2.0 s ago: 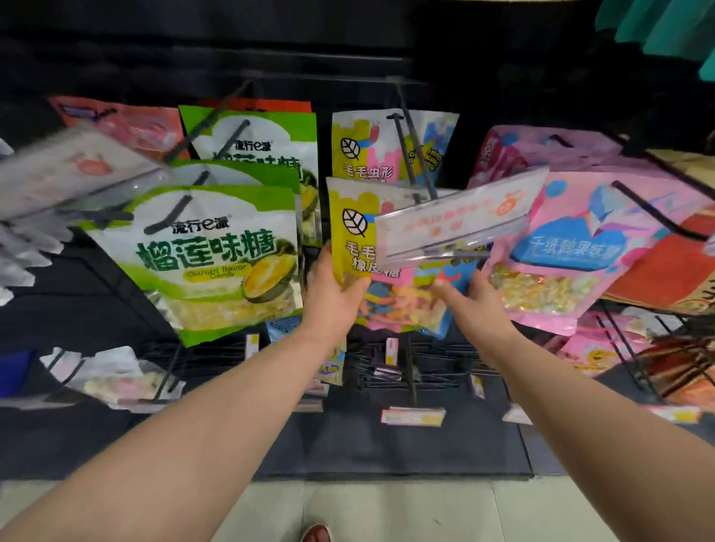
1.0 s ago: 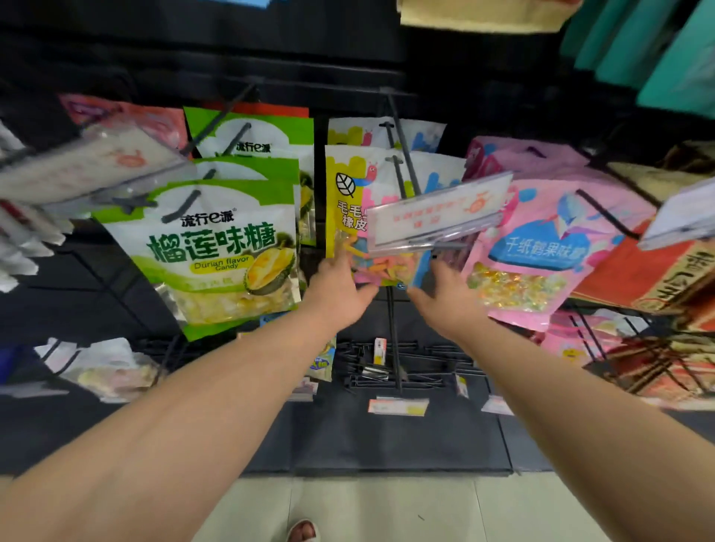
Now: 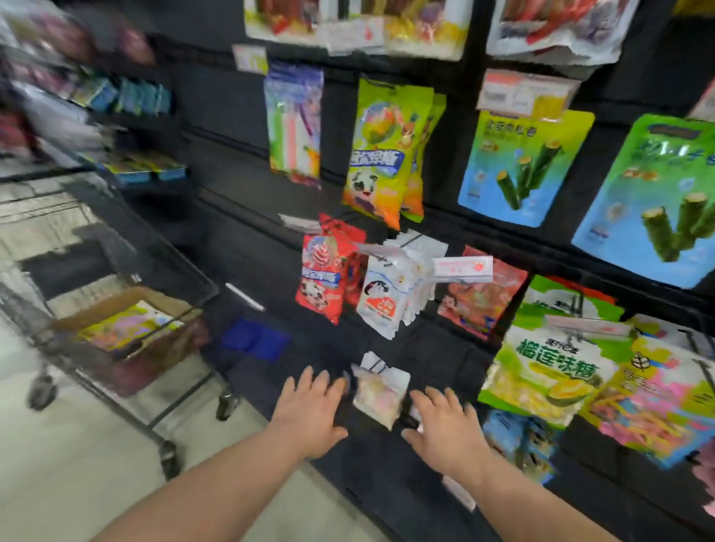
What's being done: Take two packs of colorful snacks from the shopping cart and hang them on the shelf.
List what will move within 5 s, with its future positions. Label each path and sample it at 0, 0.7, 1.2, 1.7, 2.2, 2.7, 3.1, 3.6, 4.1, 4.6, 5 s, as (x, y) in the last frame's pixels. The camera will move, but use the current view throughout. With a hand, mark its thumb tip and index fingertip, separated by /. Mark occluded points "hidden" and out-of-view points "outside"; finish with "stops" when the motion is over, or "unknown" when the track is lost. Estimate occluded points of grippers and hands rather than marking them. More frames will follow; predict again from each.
colorful gummy worm pack: (136, 331) (136, 331) (136, 331) (136, 331) (136, 331) (136, 331) (148, 337) (145, 339) (137, 337) (145, 300) (161, 272)
colorful gummy worm pack: (114, 324) (114, 324) (114, 324) (114, 324) (114, 324) (114, 324) (123, 322) (120, 324) (111, 319) (109, 289) (134, 263)
left hand: (347, 424)/(341, 368) outside outside (68, 300)/(61, 279) (89, 299)/(95, 283) (95, 316)/(107, 307) (104, 333)/(112, 320) (113, 322)/(103, 322) (105, 322)/(105, 325) (100, 294)/(103, 290) (122, 266)/(128, 267)
right hand: (400, 426)/(409, 385) (88, 398)/(108, 357) (84, 328)/(92, 305) (123, 291)/(132, 279) (134, 294)/(152, 291) (128, 330)/(146, 332) (134, 344)/(165, 345) (143, 344)/(160, 354) (138, 338)/(151, 346) (149, 304)/(153, 311) (161, 278)/(166, 284)

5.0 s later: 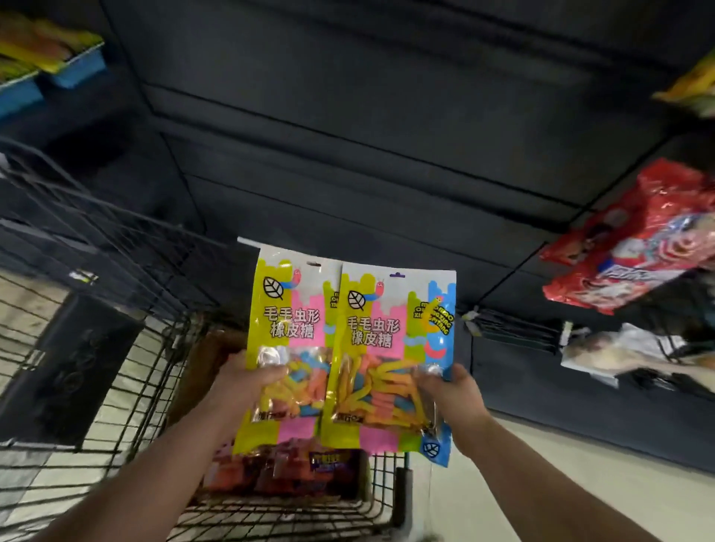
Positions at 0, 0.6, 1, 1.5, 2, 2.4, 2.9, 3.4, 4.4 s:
colorful gummy worm pack: (391, 360) outside outside outside outside outside outside outside outside
colorful gummy worm pack: (290, 349) (558, 381) outside outside outside outside outside outside outside
left hand: (289, 372)/(289, 362) (565, 423)/(577, 406) outside outside outside outside outside outside outside
right hand: (410, 374)/(422, 379) outside outside outside outside outside outside outside outside

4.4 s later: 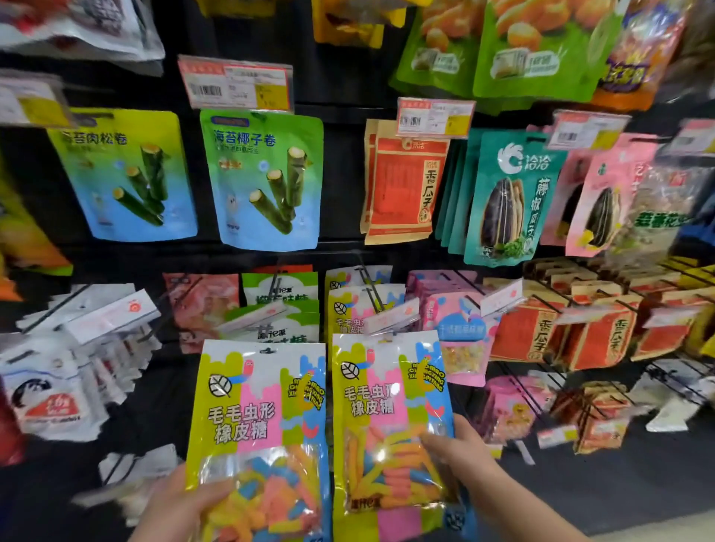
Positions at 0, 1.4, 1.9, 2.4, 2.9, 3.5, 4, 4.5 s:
colorful gummy worm pack: (393, 434) (394, 370) (366, 312) stops
colorful gummy worm pack: (260, 447) (297, 455) (351, 449) (386, 425) (392, 418) (396, 411) (392, 426) (386, 395)
left hand: (256, 481)/(238, 450) (298, 492)/(283, 456) (338, 474)/(339, 453) (368, 437)/(362, 430) (384, 425)/(373, 417) (378, 422)/(365, 404) (370, 433)/(359, 413) (360, 394)/(355, 392)
right hand: (416, 441)/(425, 426) (402, 394)/(410, 388) (380, 448)/(381, 444) (411, 420)/(414, 418) (418, 412)/(418, 410) (422, 407)/(423, 404) (417, 414)/(418, 412) (409, 397)/(415, 397)

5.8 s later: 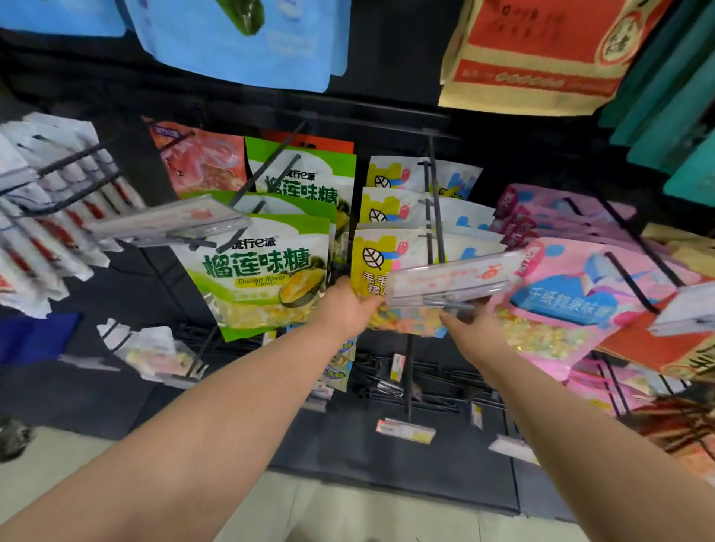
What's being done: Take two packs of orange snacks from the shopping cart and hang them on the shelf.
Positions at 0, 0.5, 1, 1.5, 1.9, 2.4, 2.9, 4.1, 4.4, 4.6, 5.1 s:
colorful gummy worm pack: (416, 282) (395, 294) stops
left hand: (392, 291)/(360, 289) (328, 406)/(326, 327) (108, 523)/(114, 409) outside outside unknown
right hand: (440, 310)/(452, 302) (401, 431)/(425, 374) (223, 529)/(266, 433) outside outside unknown

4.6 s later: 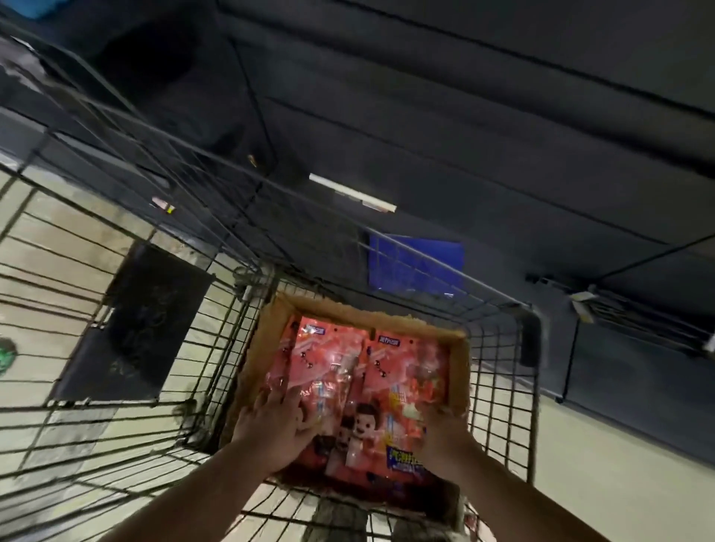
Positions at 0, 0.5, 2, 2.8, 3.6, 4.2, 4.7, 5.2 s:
orange-pink candy pack: (397, 408) (392, 405) (435, 386) hidden hidden hidden hidden hidden
orange-pink candy pack: (321, 386) (319, 388) (327, 364) outside hidden hidden outside outside
left hand: (322, 421)/(299, 377) (318, 407)/(300, 377) (329, 368)/(325, 369) outside unknown
right hand: (406, 435)/(417, 394) (406, 415)/(433, 399) (463, 381)/(461, 386) outside unknown

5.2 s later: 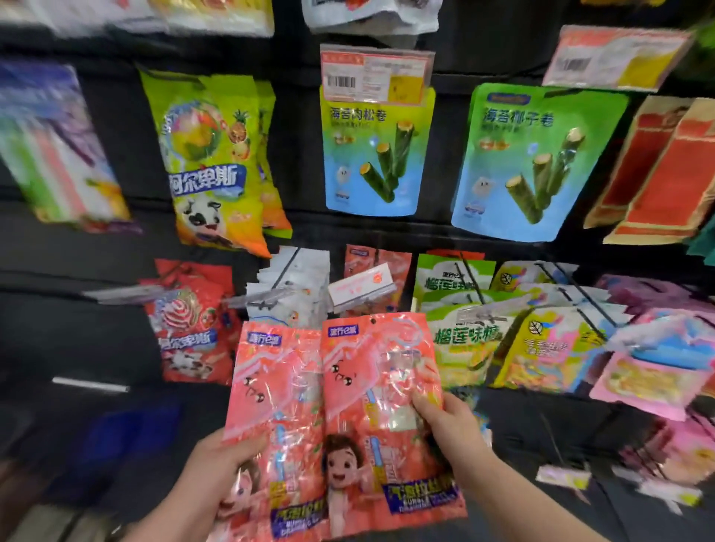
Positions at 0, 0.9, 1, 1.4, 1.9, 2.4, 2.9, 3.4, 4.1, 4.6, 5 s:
orange-pink candy pack: (388, 422) (374, 393) (374, 385) (374, 359) (359, 291) stops
orange-pink candy pack: (274, 434) (252, 415) (246, 418) (249, 422) (308, 423) (365, 405) (361, 398) (361, 391) (370, 351) (367, 342) (367, 342)
left hand: (270, 447)/(272, 437) (242, 420)/(239, 419) (235, 423)/(234, 422) (230, 432)/(233, 426) (291, 434)/(290, 425) (344, 406)/(344, 398) (341, 398)/(340, 392) (343, 389)/(342, 384) (341, 350)/(339, 353) (346, 377)/(315, 332) (280, 445)/(264, 386)
right hand: (411, 393)/(406, 396) (400, 373)/(398, 378) (397, 368)/(395, 374) (392, 359)/(394, 365) (368, 396)/(364, 407) (405, 407)/(404, 409) (398, 393)/(400, 396) (398, 386)/(398, 389) (400, 360)/(402, 363) (396, 402)/(396, 363) (348, 446)/(342, 396)

